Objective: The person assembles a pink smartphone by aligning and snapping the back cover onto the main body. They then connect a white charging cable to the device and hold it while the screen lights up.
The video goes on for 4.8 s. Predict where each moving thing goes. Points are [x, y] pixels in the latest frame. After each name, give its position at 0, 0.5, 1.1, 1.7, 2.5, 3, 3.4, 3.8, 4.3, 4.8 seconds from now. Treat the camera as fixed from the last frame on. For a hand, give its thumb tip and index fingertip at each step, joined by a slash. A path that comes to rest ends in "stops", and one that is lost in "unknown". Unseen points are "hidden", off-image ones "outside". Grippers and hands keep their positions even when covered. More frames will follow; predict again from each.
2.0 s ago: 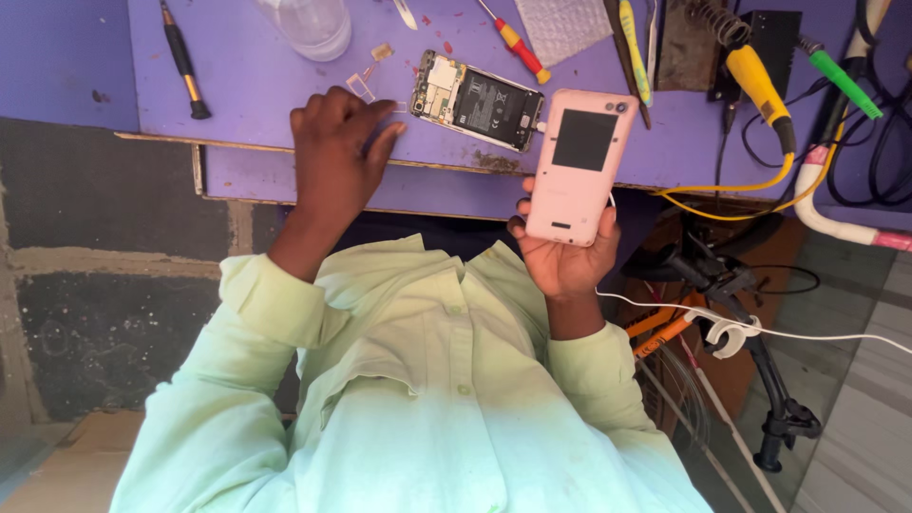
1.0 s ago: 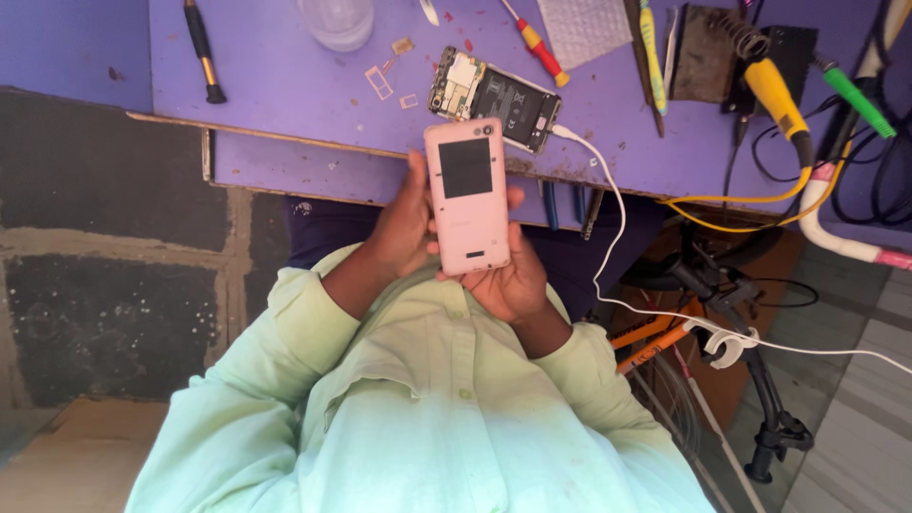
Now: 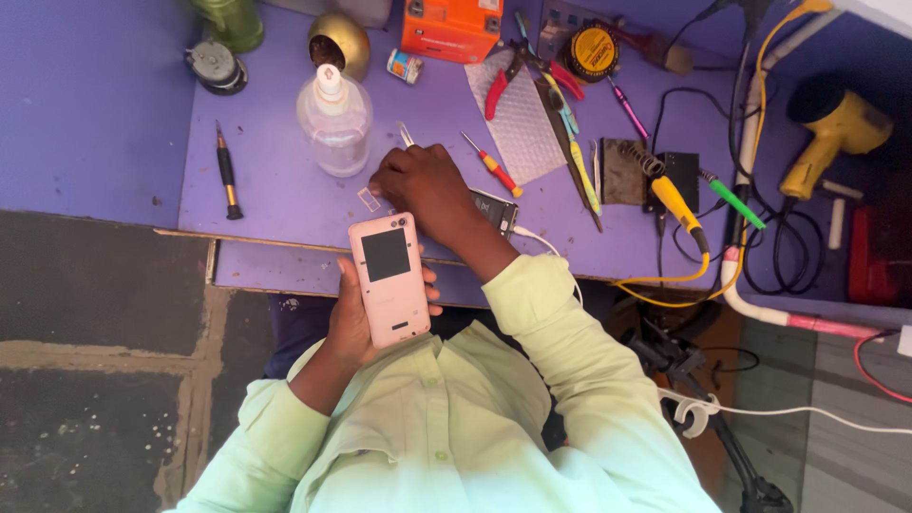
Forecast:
pink phone back cover: [390, 279] [390, 275] [394, 273] [439, 286] [469, 312] [479, 309] [479, 310] [484, 308] [478, 314] [476, 317]
left hand: [336, 258]/[416, 245] [335, 257]/[416, 243] [340, 254]/[421, 240] [415, 309]/[446, 242] [464, 355]/[471, 275] [484, 362]/[479, 277] [484, 363]/[478, 281] [491, 367]/[483, 284] [482, 354]/[478, 287] [473, 351]/[470, 275]
right hand: [388, 198]/[375, 189] [413, 192]/[410, 184] [393, 192]/[382, 182] [501, 278]/[509, 261] [498, 302]/[503, 288] [492, 298]/[496, 287] [488, 292]/[492, 289] [490, 294]/[492, 293] [485, 288]/[489, 287] [486, 293]/[485, 284]

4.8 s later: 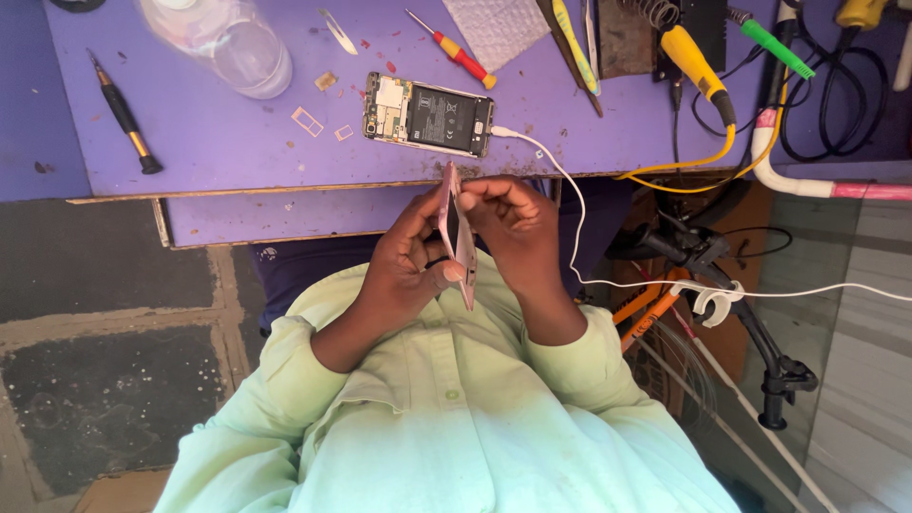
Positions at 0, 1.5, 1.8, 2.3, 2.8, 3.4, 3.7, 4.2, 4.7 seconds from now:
pink phone back cover: [456, 232] [449, 224] [395, 231] [368, 230] [385, 226] [448, 236] stops
left hand: [454, 272]/[446, 181] [455, 260]/[442, 175] [376, 262]/[382, 173] [340, 258]/[366, 183] [365, 257]/[374, 172] [444, 274]/[439, 192] [451, 276]/[444, 195] stops
right hand: [470, 201]/[468, 190] [461, 191]/[465, 178] [389, 131]/[389, 117] [341, 81]/[347, 80] [436, 140]/[440, 124] [485, 222]/[483, 214] [476, 219]/[476, 214] [467, 220]/[467, 211] [464, 215]/[465, 210]

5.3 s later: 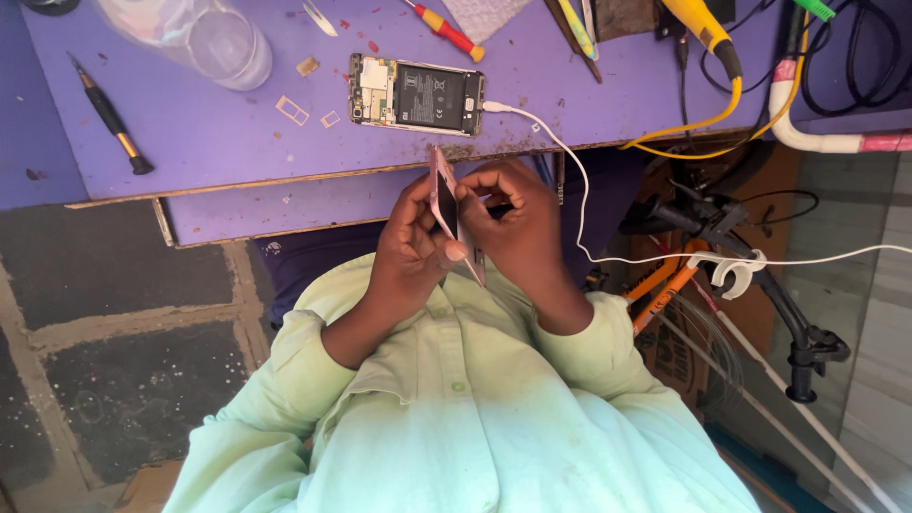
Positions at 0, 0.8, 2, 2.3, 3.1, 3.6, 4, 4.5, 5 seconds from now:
pink phone back cover: [450, 212] [450, 215] [401, 201] [360, 180] [367, 121] [359, 114] [364, 110] [352, 81] [352, 78]
opened smartphone body with exposed battery: [416, 95] [416, 95] [416, 95] [401, 89] [421, 79] stops
left hand: [459, 250]/[442, 175] [449, 247]/[440, 172] [369, 222]/[392, 161] [314, 200]/[354, 140] [328, 129]/[348, 81] [324, 120]/[351, 76] [325, 115]/[353, 67] [318, 96]/[343, 44] [316, 91]/[340, 41]
right hand: [462, 191]/[465, 184] [470, 193]/[464, 182] [486, 184]/[480, 177] [447, 155]/[460, 68] [475, 87]/[471, 74] [485, 73]/[474, 58] [470, 68]/[467, 57] [465, 72]/[459, 66] [460, 64]/[456, 50]

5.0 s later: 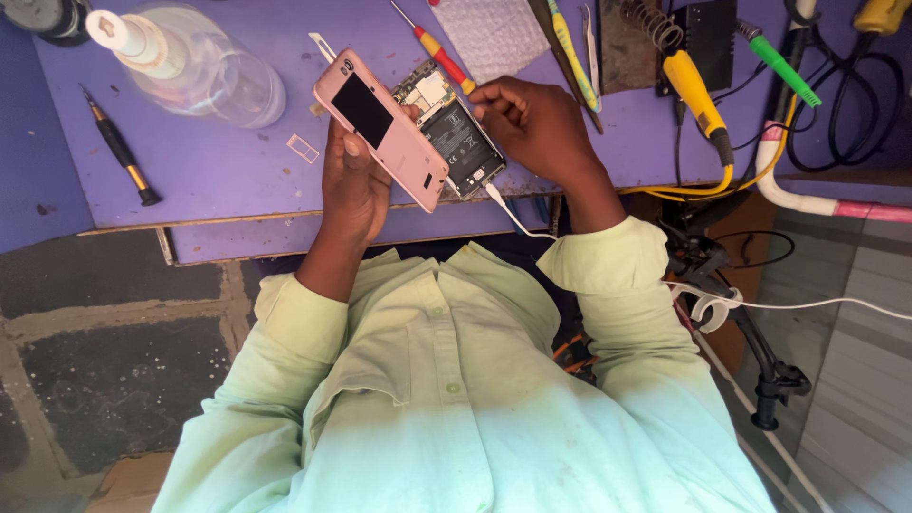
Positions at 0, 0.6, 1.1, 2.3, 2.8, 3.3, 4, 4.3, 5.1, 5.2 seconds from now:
pink phone back cover: [380, 128] [381, 126] [381, 126] [383, 126] [385, 126] [382, 123] [457, 169] [458, 165] [492, 95] [480, 101]
left hand: [349, 143]/[371, 90] [353, 139]/[370, 92] [351, 137]/[371, 85] [352, 134]/[376, 87] [355, 132]/[376, 84] [345, 129]/[376, 81] [409, 170]/[474, 137] [409, 170]/[472, 131] [359, 117]/[357, 96] [360, 118]/[359, 97]
right hand: [480, 115]/[476, 102] [486, 124]/[479, 116] [481, 121]/[466, 90] [466, 110]/[425, 54] [449, 88]/[426, 59] [566, 65]/[549, 64] [533, 182]/[449, 194] [527, 179]/[457, 184] [515, 154]/[512, 104] [504, 161]/[505, 111]

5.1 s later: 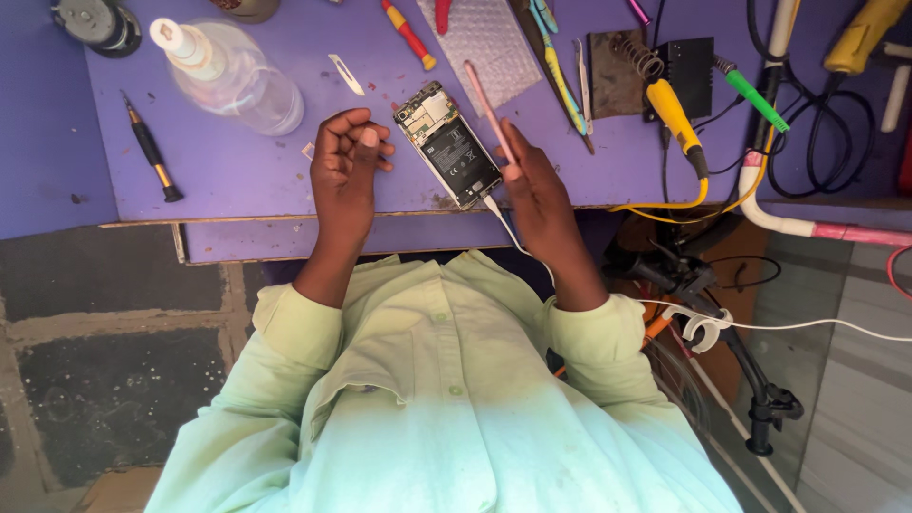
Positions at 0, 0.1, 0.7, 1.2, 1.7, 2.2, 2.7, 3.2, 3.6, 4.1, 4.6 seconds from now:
pink phone back cover: [492, 117] [480, 121] [417, 193] [386, 186] [399, 193] [412, 192] [441, 187] [443, 187] [441, 188] [438, 188] [433, 188]
left hand: [370, 134]/[369, 116] [371, 135]/[370, 117] [379, 166]/[439, 151] [393, 189]/[410, 159] [410, 196]/[427, 182] [398, 183]/[441, 174] [449, 223]/[440, 147] [455, 228]/[442, 159] [453, 227]/[442, 165] [454, 226]/[440, 166] [444, 221]/[435, 158]
right hand: [512, 169]/[509, 125] [501, 175]/[502, 131] [484, 207]/[426, 205] [498, 117]/[491, 93] [475, 118]/[474, 106] [477, 151]/[483, 138] [461, 182]/[463, 181] [458, 178]/[462, 179] [456, 174]/[454, 170] [452, 174]/[454, 163] [448, 178]/[448, 164]

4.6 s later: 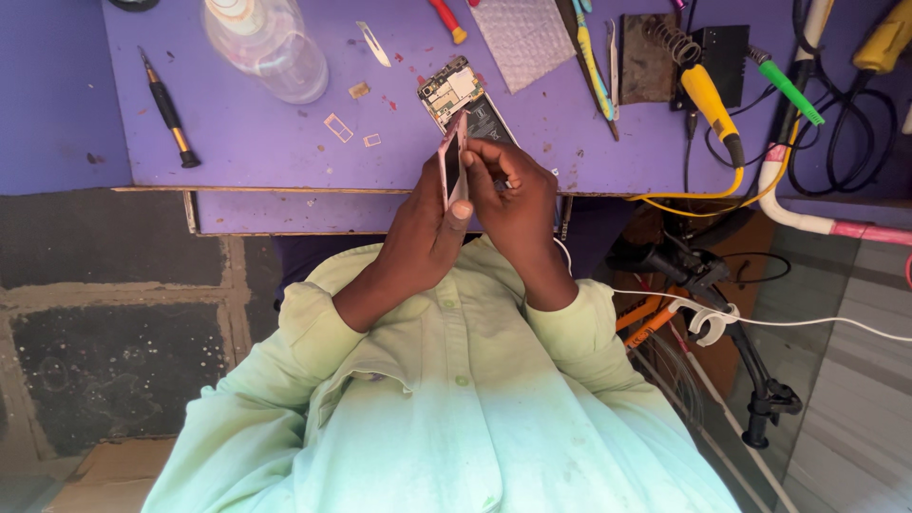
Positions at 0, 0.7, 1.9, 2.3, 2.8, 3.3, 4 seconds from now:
pink phone back cover: [453, 164] [457, 165] [426, 173] [448, 175] [467, 159] [469, 161] [461, 161]
left hand: [465, 199]/[455, 133] [470, 203]/[459, 140] [422, 182]/[434, 141] [448, 186]/[454, 139] [487, 196]/[460, 117] [494, 203]/[464, 121] [483, 206]/[451, 126]
right hand: [468, 155]/[468, 140] [470, 158]/[473, 145] [467, 113]/[473, 108] [484, 159]/[490, 146] [490, 162]/[493, 155] [486, 157]/[490, 157] [476, 154]/[475, 154]

